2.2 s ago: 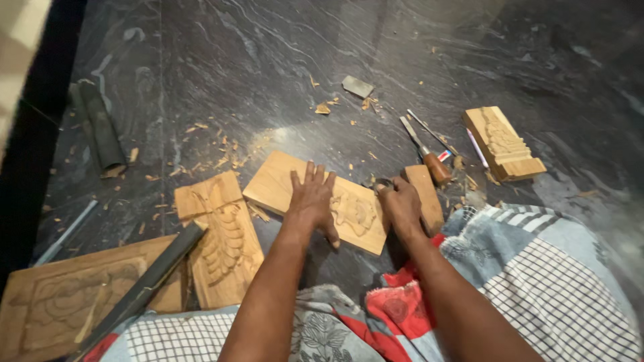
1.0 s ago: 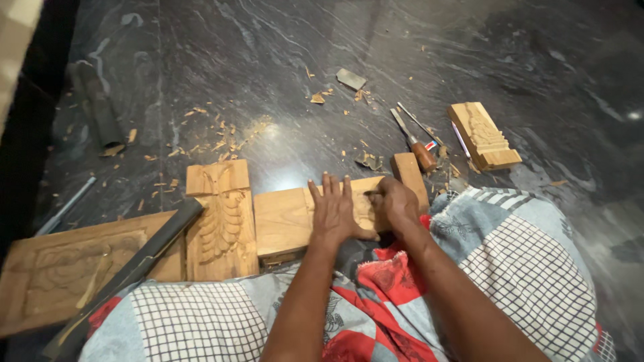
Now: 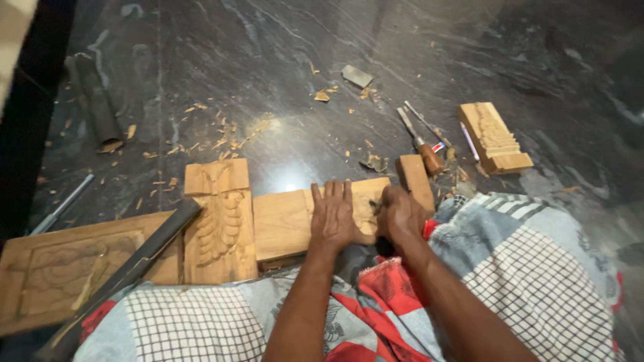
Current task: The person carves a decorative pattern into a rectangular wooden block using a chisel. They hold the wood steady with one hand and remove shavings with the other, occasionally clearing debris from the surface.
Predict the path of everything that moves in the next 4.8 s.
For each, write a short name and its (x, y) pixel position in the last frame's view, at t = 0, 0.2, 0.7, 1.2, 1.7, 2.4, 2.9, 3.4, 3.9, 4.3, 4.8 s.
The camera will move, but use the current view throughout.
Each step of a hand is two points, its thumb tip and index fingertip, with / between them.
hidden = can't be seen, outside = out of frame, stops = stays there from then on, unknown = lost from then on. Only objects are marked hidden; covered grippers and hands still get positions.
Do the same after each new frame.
small folded sandpaper piece: (375, 205) (371, 207) (369, 196) (365, 192) (363, 192) (396, 178) (377, 192) (374, 193) (370, 187) (374, 196) (369, 187)
right hand: (381, 201)/(382, 203) (375, 204)/(384, 202) (378, 189)/(380, 194) (375, 194)/(375, 191) (373, 199)/(377, 196) (398, 185)/(395, 176) (371, 194)/(379, 198) (375, 198)/(386, 202) (367, 192)/(375, 196) (368, 193)/(378, 196) (373, 192)/(383, 198)

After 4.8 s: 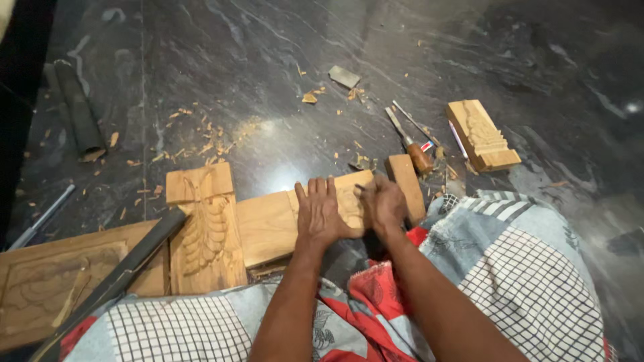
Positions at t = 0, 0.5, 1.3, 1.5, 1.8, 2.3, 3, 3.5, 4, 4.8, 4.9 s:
small folded sandpaper piece: (361, 189) (396, 174) (365, 194) (363, 189) (365, 188) (367, 191) (379, 179) (359, 183) (362, 182) (390, 179) (388, 182)
right hand: (366, 194)/(376, 200) (388, 178)/(401, 183) (363, 197)/(375, 203) (364, 195)/(374, 199) (365, 194)/(375, 199) (365, 196)/(375, 202) (378, 184)/(385, 187) (358, 190)/(370, 190) (355, 188)/(366, 190) (387, 185)/(395, 186) (383, 188)/(389, 189)

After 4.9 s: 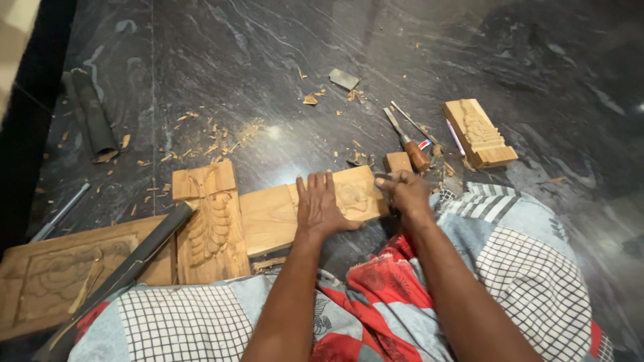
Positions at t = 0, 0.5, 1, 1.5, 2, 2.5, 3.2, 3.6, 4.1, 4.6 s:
small folded sandpaper piece: (382, 177) (371, 185) (380, 180) (373, 186) (372, 187) (371, 187) (371, 189) (370, 187) (362, 185) (366, 191)
right hand: (378, 183)/(384, 183) (367, 188)/(374, 189) (374, 183)/(373, 182) (374, 184)/(371, 178) (375, 183)/(370, 175) (371, 190)/(370, 188) (365, 190)/(371, 188) (362, 192)/(370, 190) (359, 185)/(366, 183) (361, 184)/(366, 183)

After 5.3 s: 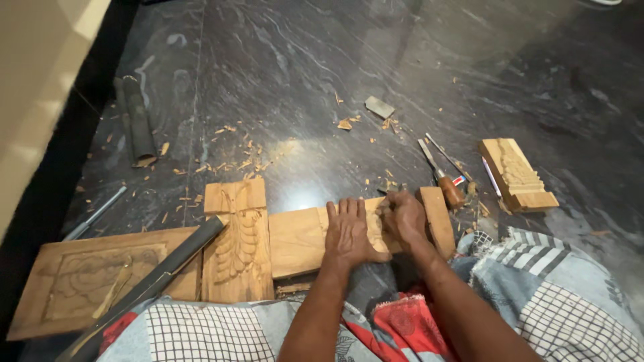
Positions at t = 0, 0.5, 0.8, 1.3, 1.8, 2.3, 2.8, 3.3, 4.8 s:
small folded sandpaper piece: (383, 206) (388, 212) (388, 211) (412, 204) (394, 218) (388, 206) (391, 215) (391, 220) (390, 212)
right hand: (384, 208)/(387, 207) (387, 214)/(391, 211) (384, 215)/(392, 211) (406, 208)/(407, 206) (391, 219)/(399, 215) (385, 211)/(394, 209) (385, 212)/(394, 210) (392, 213)/(396, 214) (386, 213)/(395, 217)

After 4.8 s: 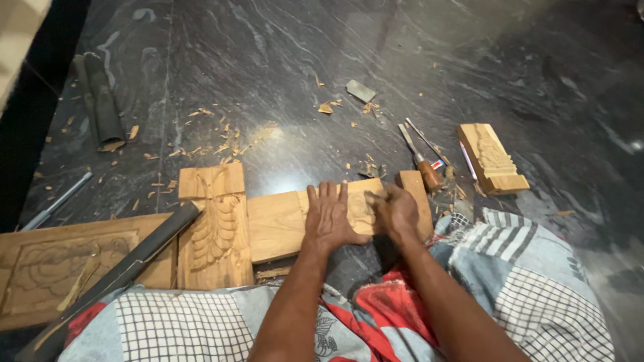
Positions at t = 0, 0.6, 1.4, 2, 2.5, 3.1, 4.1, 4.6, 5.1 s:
right hand: (369, 198)/(378, 202) (370, 190)/(377, 195) (368, 197)/(378, 207) (371, 190)/(382, 191) (368, 208)/(376, 206) (369, 202)/(373, 205) (373, 204)/(376, 208) (371, 205)/(377, 204) (373, 190)/(378, 189)

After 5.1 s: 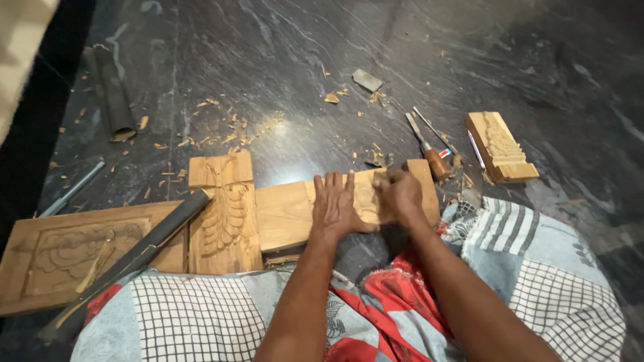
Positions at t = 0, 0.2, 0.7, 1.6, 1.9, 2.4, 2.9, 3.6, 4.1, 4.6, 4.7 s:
light wooden plank with shallow carving: (327, 208) (328, 208) (328, 210) (325, 208) (326, 208) (331, 209) (340, 225) stops
small folded sandpaper piece: (381, 181) (408, 175) (382, 191) (370, 184) (407, 177) (397, 174) (385, 193) (350, 240) (351, 255) (355, 258) (357, 257)
left hand: (376, 233)/(348, 172) (375, 231)/(348, 171) (376, 232)/(349, 172) (375, 231)/(348, 172) (375, 232)/(347, 173) (380, 233)/(351, 169) (368, 239)/(339, 208) (336, 253)/(335, 238) (343, 263)/(345, 257) (350, 275)/(353, 264) (353, 275)/(356, 262)
right hand: (380, 180)/(386, 178) (404, 177)/(405, 182) (380, 197)/(385, 192) (370, 183)/(377, 182) (406, 182)/(406, 177) (396, 175)/(396, 172) (387, 197)/(384, 194) (382, 238)/(373, 222) (343, 271)/(355, 240) (366, 260)/(358, 247) (368, 261)/(361, 243)

